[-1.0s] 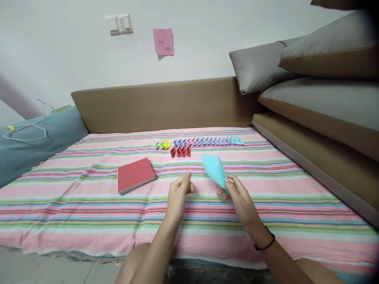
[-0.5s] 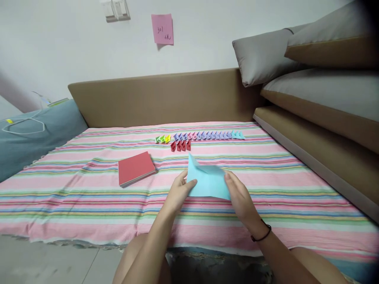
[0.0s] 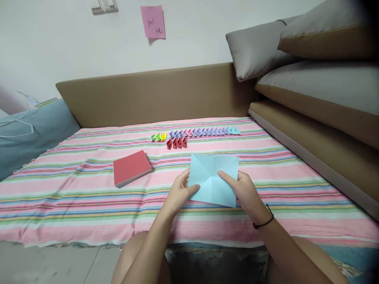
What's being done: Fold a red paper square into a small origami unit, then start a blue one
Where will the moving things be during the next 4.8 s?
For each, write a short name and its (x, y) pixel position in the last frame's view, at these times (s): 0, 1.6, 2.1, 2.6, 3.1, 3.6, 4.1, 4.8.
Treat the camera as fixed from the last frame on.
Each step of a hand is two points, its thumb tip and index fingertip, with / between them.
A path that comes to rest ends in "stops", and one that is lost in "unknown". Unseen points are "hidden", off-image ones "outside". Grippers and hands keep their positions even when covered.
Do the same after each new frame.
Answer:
light blue origami paper: (213, 179) (198, 163) (197, 163) (201, 163) (212, 177) (217, 185) (210, 191) (210, 190)
left hand: (204, 186)/(204, 168) (197, 176)/(195, 170) (196, 177)/(193, 169) (199, 178)/(196, 168) (199, 175)/(200, 172) (192, 177)/(197, 177) (205, 187)/(207, 181) (202, 183)/(206, 184)

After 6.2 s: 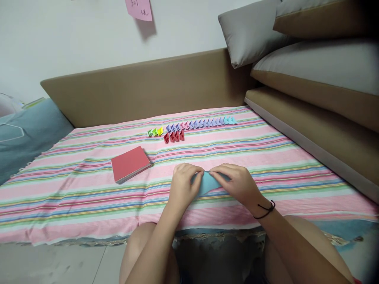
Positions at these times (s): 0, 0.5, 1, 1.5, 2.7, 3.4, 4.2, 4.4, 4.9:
light blue origami paper: (207, 183) (219, 168) (209, 172) (204, 174) (214, 186) (215, 189) (236, 166) (215, 181) (212, 183)
left hand: (203, 173)/(205, 173) (178, 160)/(182, 160) (202, 169)/(202, 167) (198, 166)/(197, 161) (215, 185)/(210, 186) (215, 183)/(210, 189) (192, 167)/(192, 174) (204, 172)/(204, 169) (206, 176)/(205, 176)
right hand: (212, 172)/(208, 175) (229, 159)/(227, 161) (217, 169)/(219, 158) (217, 173)/(211, 164) (209, 176)/(209, 177) (210, 175)/(210, 178) (236, 153)/(236, 155) (217, 166)/(216, 169) (213, 168)/(212, 171)

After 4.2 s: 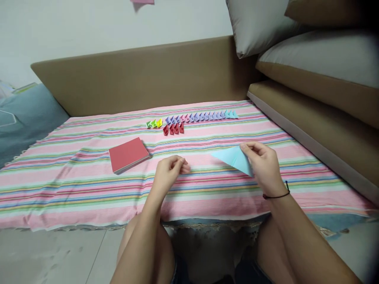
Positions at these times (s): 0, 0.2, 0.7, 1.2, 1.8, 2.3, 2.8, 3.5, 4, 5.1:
light blue origami paper: (235, 159) (214, 174) (210, 176) (210, 177) (204, 179) (199, 168) (199, 168) (201, 174) (208, 176) (217, 180)
left hand: (191, 160)/(191, 166) (203, 164)/(203, 162) (205, 168)/(204, 169) (202, 168)/(200, 162) (207, 165)/(204, 169) (196, 159)/(194, 164) (195, 158)/(193, 161) (210, 170)/(203, 170) (198, 180)/(213, 176) (217, 192)/(221, 177)
right hand: (237, 147)/(236, 148) (216, 159)/(216, 162) (213, 161)/(211, 164) (214, 161)/(213, 164) (209, 169)/(207, 169) (223, 159)/(219, 160) (220, 161)/(217, 163) (210, 166)/(209, 169) (220, 171)/(215, 175) (223, 191)/(217, 186)

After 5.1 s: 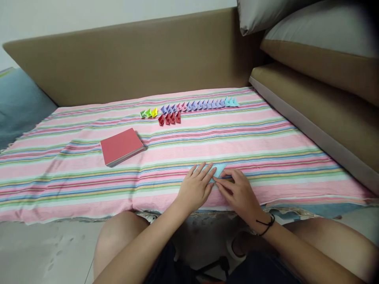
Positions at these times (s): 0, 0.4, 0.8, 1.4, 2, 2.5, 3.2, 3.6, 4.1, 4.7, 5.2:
light blue origami paper: (213, 172) (213, 173) (215, 171) (207, 172) (206, 172) (207, 172) (207, 169) (211, 176) (220, 165) (202, 167) (199, 162)
right hand: (220, 183)/(213, 178) (229, 172)/(224, 169) (220, 184)/(212, 177) (223, 181)/(213, 173) (223, 178)/(215, 173) (230, 174)/(224, 168) (221, 176)/(213, 170) (213, 169)/(210, 168) (221, 148)/(219, 151) (202, 160)/(202, 163) (205, 156)/(203, 158)

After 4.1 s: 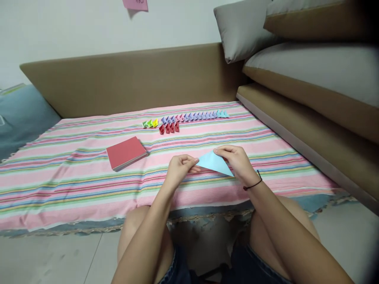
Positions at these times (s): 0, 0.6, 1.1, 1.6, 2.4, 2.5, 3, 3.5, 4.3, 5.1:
light blue origami paper: (214, 163) (200, 166) (197, 162) (195, 158) (197, 156) (198, 156) (203, 155) (200, 159) (206, 159) (207, 164)
left hand: (202, 158)/(198, 163) (204, 166)/(199, 162) (198, 155)/(196, 159) (194, 151)/(192, 157) (194, 150)/(191, 150) (196, 151)/(191, 147) (203, 152)/(202, 146) (199, 159)/(201, 149) (198, 163)/(206, 148) (200, 153)/(199, 151)
right hand: (215, 149)/(213, 153) (200, 160)/(200, 163) (202, 156)/(201, 159) (206, 151)/(204, 154) (202, 156)/(198, 151) (202, 157)/(198, 152) (205, 154)/(201, 150) (204, 158)/(200, 158) (209, 157)/(206, 147) (214, 160)/(206, 155)

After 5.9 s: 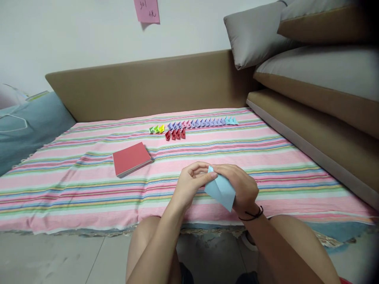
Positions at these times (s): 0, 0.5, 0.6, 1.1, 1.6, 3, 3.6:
light blue origami paper: (220, 189) (219, 192) (219, 193) (210, 176) (204, 173) (207, 168) (215, 185)
left hand: (218, 175)/(213, 169) (215, 171)/(212, 172) (214, 170)/(212, 172) (206, 165)/(203, 166) (202, 163)/(197, 166) (204, 165)/(203, 166) (215, 175)/(214, 178)
right hand: (219, 179)/(213, 172) (221, 181)/(214, 171) (220, 181)/(213, 172) (213, 172)/(212, 164) (211, 169)/(210, 175) (210, 173)/(212, 170) (211, 170)/(212, 172)

